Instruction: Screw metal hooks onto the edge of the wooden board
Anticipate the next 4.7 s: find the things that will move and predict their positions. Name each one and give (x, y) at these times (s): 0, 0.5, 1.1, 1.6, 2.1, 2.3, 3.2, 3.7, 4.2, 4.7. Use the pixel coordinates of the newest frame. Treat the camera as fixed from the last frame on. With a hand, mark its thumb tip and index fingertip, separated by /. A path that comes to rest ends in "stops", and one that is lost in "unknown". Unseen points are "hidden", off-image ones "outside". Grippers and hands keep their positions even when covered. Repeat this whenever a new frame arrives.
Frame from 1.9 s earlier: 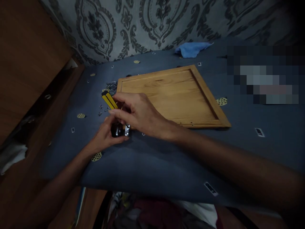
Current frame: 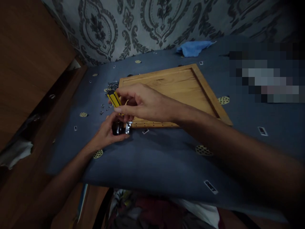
yellow and black screwdriver: (117, 104) (113, 104) (114, 103) (114, 104) (116, 104) (116, 105) (122, 97) (120, 102) (118, 107) (116, 106)
right hand: (114, 111)/(117, 112) (107, 107)/(120, 109) (110, 108)/(122, 110) (109, 111)/(120, 110) (111, 111)/(122, 109) (107, 111)/(123, 107) (109, 99)/(126, 99) (110, 104)/(125, 103) (114, 115)/(121, 113) (108, 113)/(121, 107)

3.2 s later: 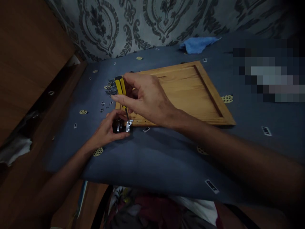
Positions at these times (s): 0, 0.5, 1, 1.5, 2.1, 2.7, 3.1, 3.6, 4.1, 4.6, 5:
yellow and black screwdriver: (123, 94) (121, 99) (119, 104) (117, 103) (116, 104) (117, 105) (118, 103) (121, 98) (121, 98) (122, 99) (119, 102)
right hand: (110, 96)/(127, 96) (111, 101)/(126, 100) (115, 113)/(122, 111) (109, 110)/(122, 105) (112, 111)/(121, 111) (110, 110)/(126, 112) (107, 106)/(126, 106) (110, 99)/(128, 101) (112, 98)/(127, 101) (112, 99)/(127, 103) (113, 106)/(130, 106)

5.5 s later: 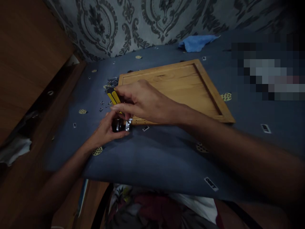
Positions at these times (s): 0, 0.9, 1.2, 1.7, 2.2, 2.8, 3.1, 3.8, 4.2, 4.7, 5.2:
yellow and black screwdriver: (117, 101) (118, 101) (117, 102) (118, 101) (120, 100) (117, 99) (101, 89) (111, 101) (111, 101) (114, 101) (117, 104)
left hand: (129, 132)/(125, 117) (130, 132)/(125, 118) (124, 127)/(122, 111) (128, 101)/(123, 102) (141, 85)/(125, 103) (142, 73)/(120, 106) (91, 26)/(99, 95) (116, 74)/(118, 104) (112, 76)/(118, 104) (116, 80)/(121, 104) (122, 78)/(120, 95)
right hand: (109, 107)/(122, 110) (110, 104)/(127, 105) (108, 106)/(124, 108) (113, 102)/(128, 107) (132, 125)/(130, 125) (132, 124)/(131, 126) (133, 124)/(131, 125) (135, 120)/(134, 124) stops

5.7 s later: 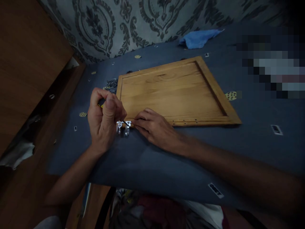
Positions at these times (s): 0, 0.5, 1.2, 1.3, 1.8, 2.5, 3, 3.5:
yellow and black screwdriver: (112, 113) (101, 108) (115, 97) (119, 96) (139, 89) stops
left hand: (115, 92)/(111, 104) (94, 82)/(99, 104) (111, 72)/(108, 83) (116, 70)/(112, 80) (121, 64)/(121, 65) (108, 94)/(106, 90) (107, 97)/(111, 93) (107, 97)/(110, 96)

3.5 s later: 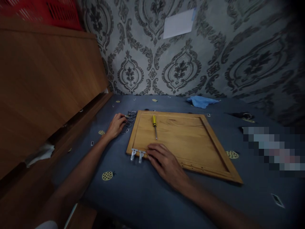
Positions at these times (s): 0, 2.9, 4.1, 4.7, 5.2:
left hand: (125, 122)/(127, 122) (128, 123)/(129, 118) (150, 162)/(148, 153) (150, 155)/(149, 151) (147, 171)/(147, 155)
right hand: (149, 155)/(144, 153) outside (154, 182)/(147, 171) (144, 185)/(149, 185) (142, 168)/(144, 171)

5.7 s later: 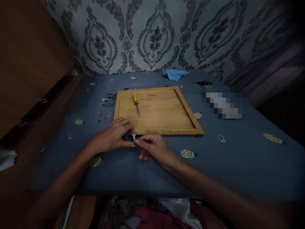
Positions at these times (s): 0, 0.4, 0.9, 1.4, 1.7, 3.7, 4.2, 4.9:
right hand: (131, 139)/(133, 147) (133, 141)/(132, 146) (131, 144)/(131, 144) (130, 142)/(131, 142) (132, 141)/(131, 140) unknown

